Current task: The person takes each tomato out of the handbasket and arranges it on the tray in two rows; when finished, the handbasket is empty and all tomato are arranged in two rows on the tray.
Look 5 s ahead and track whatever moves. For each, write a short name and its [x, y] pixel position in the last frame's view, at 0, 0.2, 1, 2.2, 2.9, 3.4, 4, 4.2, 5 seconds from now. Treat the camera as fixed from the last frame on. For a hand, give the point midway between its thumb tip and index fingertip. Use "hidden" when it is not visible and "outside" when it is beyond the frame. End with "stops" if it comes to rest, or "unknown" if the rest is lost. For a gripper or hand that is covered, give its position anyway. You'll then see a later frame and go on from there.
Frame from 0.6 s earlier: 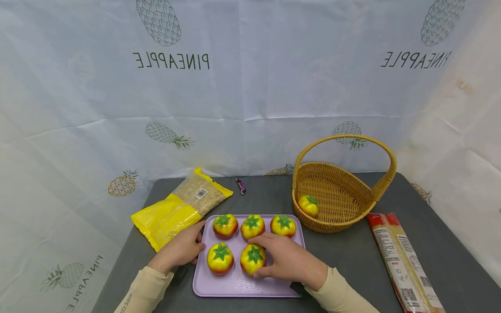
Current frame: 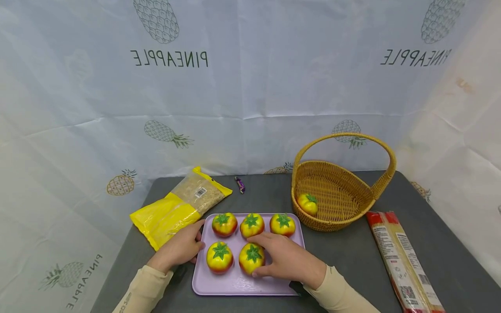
yellow-red tomato: [307, 205] [307, 205] [307, 205] [308, 203] [319, 196] [309, 206] [295, 237] [292, 245] [288, 258]
right hand: [250, 261] [250, 260] [298, 207] [308, 204] [318, 196] [310, 206] [294, 239] [291, 249] [284, 264]

